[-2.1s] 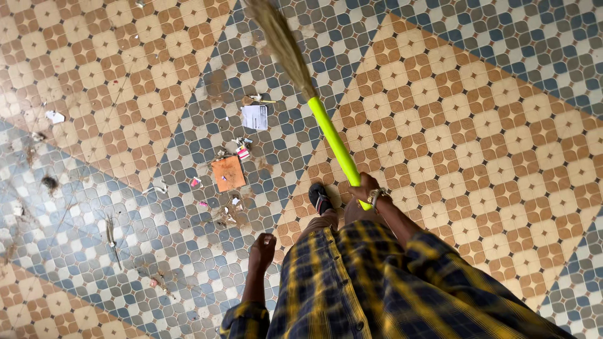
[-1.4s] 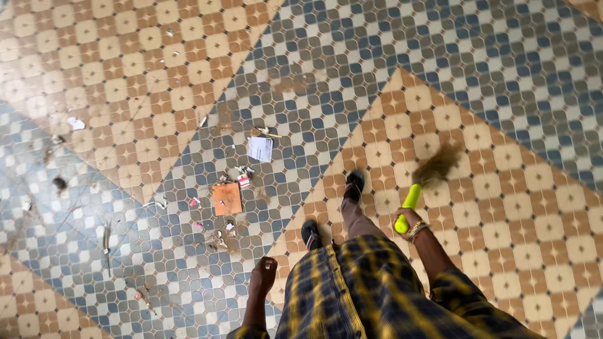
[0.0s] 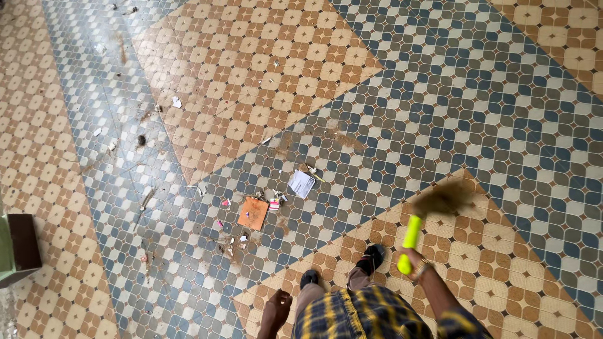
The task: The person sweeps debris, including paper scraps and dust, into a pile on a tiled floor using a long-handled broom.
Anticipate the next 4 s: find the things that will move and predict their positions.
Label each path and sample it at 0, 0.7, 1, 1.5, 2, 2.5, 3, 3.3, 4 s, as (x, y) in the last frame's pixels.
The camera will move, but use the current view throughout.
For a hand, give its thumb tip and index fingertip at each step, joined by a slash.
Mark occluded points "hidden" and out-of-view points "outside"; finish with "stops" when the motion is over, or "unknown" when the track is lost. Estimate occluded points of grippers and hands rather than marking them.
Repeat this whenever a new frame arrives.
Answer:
grass broom with neon green handle: (416, 220) (408, 189) (456, 232) (370, 188) (421, 180) (461, 228) (391, 137) (395, 115) (347, 110)
left hand: (291, 293)/(289, 294) (299, 286)/(296, 284) (298, 289)/(295, 289) (297, 303)/(294, 301) (305, 281)/(301, 281) (308, 232)/(305, 231) (297, 196)/(295, 198) (303, 174)/(301, 176) (292, 174)/(291, 177)
right hand: (394, 246)/(396, 248) (407, 271)/(412, 273) (420, 275)/(420, 283) (378, 236)/(380, 239) (414, 266)/(416, 267) (423, 241)/(423, 245) (397, 192)/(406, 185) (399, 187)/(410, 178) (363, 151)/(368, 151)

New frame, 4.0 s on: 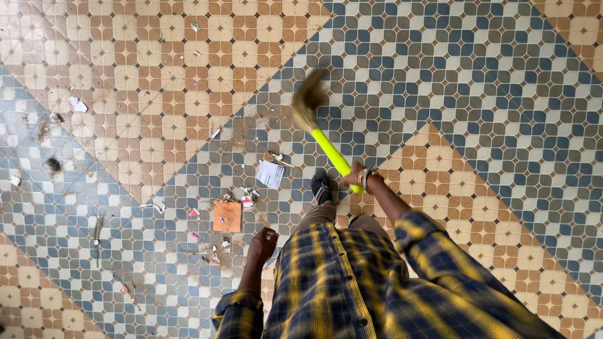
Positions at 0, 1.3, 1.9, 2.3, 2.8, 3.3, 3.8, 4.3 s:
grass broom with neon green handle: (318, 135) (383, 72) (486, 33) (502, 87) (415, 15) (520, 46) (451, 53) outside
left hand: (276, 233)/(274, 233) (333, 177)/(327, 179) (351, 152)/(345, 154) (356, 155)/(350, 156) (364, 148)/(356, 150) (375, 126)/(368, 127) (376, 133)/(367, 136) (376, 107)/(369, 109)
right hand: (347, 186)/(352, 180) (396, 126)/(399, 120) (469, 111)/(471, 108) (478, 118)/(479, 124) (449, 86)/(449, 74) (494, 113)/(494, 114) (451, 100)/(452, 104) (485, 87)/(495, 75)

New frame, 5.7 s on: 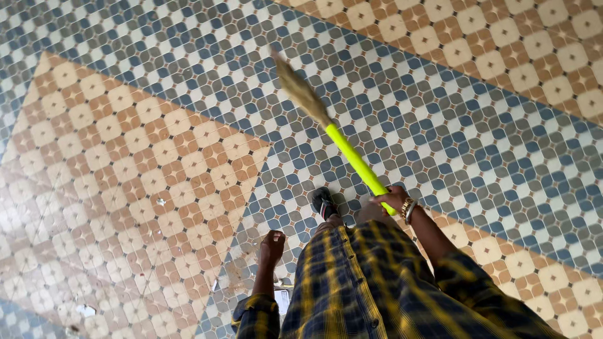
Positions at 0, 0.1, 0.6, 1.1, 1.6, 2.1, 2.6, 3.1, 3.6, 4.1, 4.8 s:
grass broom with neon green handle: (333, 131) (360, 125) (413, 126) (399, 65) (461, 27) (344, 61) (383, 49) (300, 114) (285, 121) (246, 186) (281, 199)
left hand: (285, 231)/(282, 230) (287, 229)/(284, 228) (301, 207)/(298, 208) (328, 155)/(325, 155) (335, 182)/(329, 185) (342, 176)/(338, 180) (340, 188)/(336, 190) (333, 231)/(330, 233) (321, 269)/(320, 270) (347, 274)/(349, 275) (360, 240)/(361, 242)
right hand: (372, 199)/(377, 199) (383, 197)/(389, 199) (412, 174)/(413, 176) (435, 130)/(439, 131) (453, 70)/(455, 70) (411, 90)/(408, 77) (413, 97)/(417, 97) (341, 138)/(344, 138) (338, 161)/(339, 155) (283, 178)/(285, 177) (311, 156)/(312, 151)

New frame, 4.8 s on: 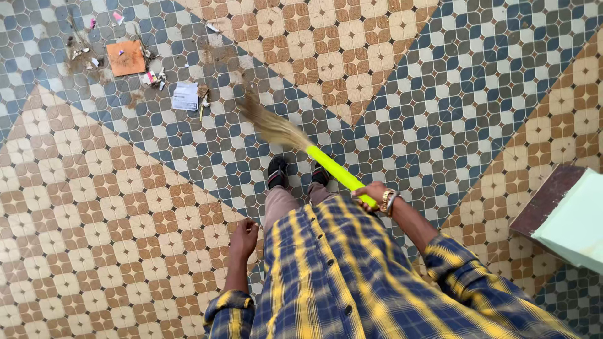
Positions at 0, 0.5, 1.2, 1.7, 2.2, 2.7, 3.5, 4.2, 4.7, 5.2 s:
grass broom with neon green handle: (313, 151) (337, 79) (260, 169) (302, 64) (277, 145) (340, 69) (221, 181) (188, 58) (165, 108) (232, 31)
white printed paper: (186, 96) (186, 96) (186, 96) (186, 96) (186, 96) (186, 96) (186, 96) outside hidden hidden
left hand: (256, 224)/(253, 222) (264, 258)/(261, 257) (261, 256)/(259, 255) (258, 271)/(257, 270) (254, 241)/(252, 239) (254, 253)/(252, 253) (236, 253)/(236, 253) (170, 251)/(173, 252) (163, 225)/(165, 226) (161, 237)/(164, 237)
right hand: (353, 194)/(357, 194) (353, 130)/(359, 134) (313, 193)/(319, 188) (312, 121)/(318, 124) (328, 187)/(333, 186) (349, 120)/(355, 124) (278, 193)/(291, 193) (205, 105)/(214, 115) (213, 157)/(223, 156) (240, 72)/(246, 76)

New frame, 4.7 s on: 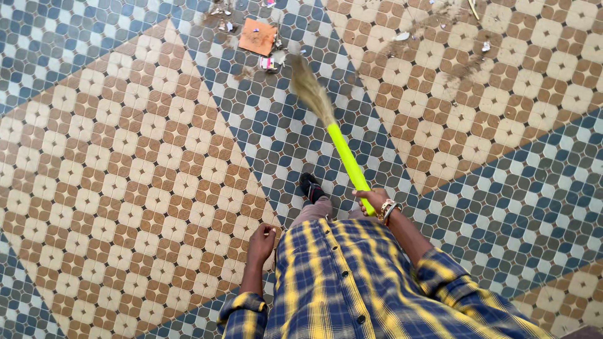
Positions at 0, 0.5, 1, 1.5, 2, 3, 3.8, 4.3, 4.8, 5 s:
grass broom with neon green handle: (334, 129) (431, 97) (374, 110) (291, 147) (336, 69) (257, 59) outside (243, 0) outside outside
left hand: (274, 228)/(271, 227) (268, 238)/(264, 237) (274, 231)/(270, 230) (258, 234)/(255, 233) (236, 242)/(234, 241) (213, 179)/(215, 182) (197, 117)/(198, 122) (189, 121)/(190, 125) (182, 115)/(183, 119) (174, 102)/(176, 107)
right hand: (354, 193)/(359, 195) (414, 132)/(414, 137) (375, 196)/(378, 196) (334, 198)/(338, 196) (325, 122)/(328, 123) (284, 102)/(288, 103) (282, 64)/(290, 62) (264, 45)/(269, 47) (258, 17)/(262, 20) (238, 24)/(244, 26)

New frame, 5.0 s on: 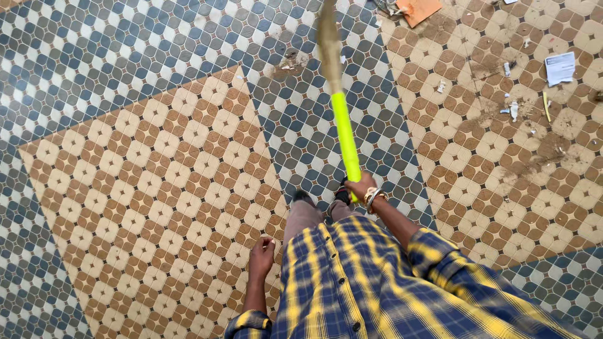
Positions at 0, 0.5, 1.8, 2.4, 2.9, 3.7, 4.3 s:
grass broom with neon green handle: (338, 99) (248, 120) (289, 51) (355, 16) (321, 43) (395, 33) (233, 80)
left hand: (272, 240)/(271, 239) (227, 196)/(225, 197) (205, 149)/(205, 148) (211, 146)/(210, 146) (219, 139)/(218, 139) (214, 148)/(213, 149) (207, 145)/(206, 145)
right hand: (347, 182)/(350, 180) (281, 151)/(289, 155) (301, 94)/(304, 96) (329, 105)/(328, 109) (312, 136)/(317, 141) (348, 107)/(350, 110) (283, 134)/(288, 134)

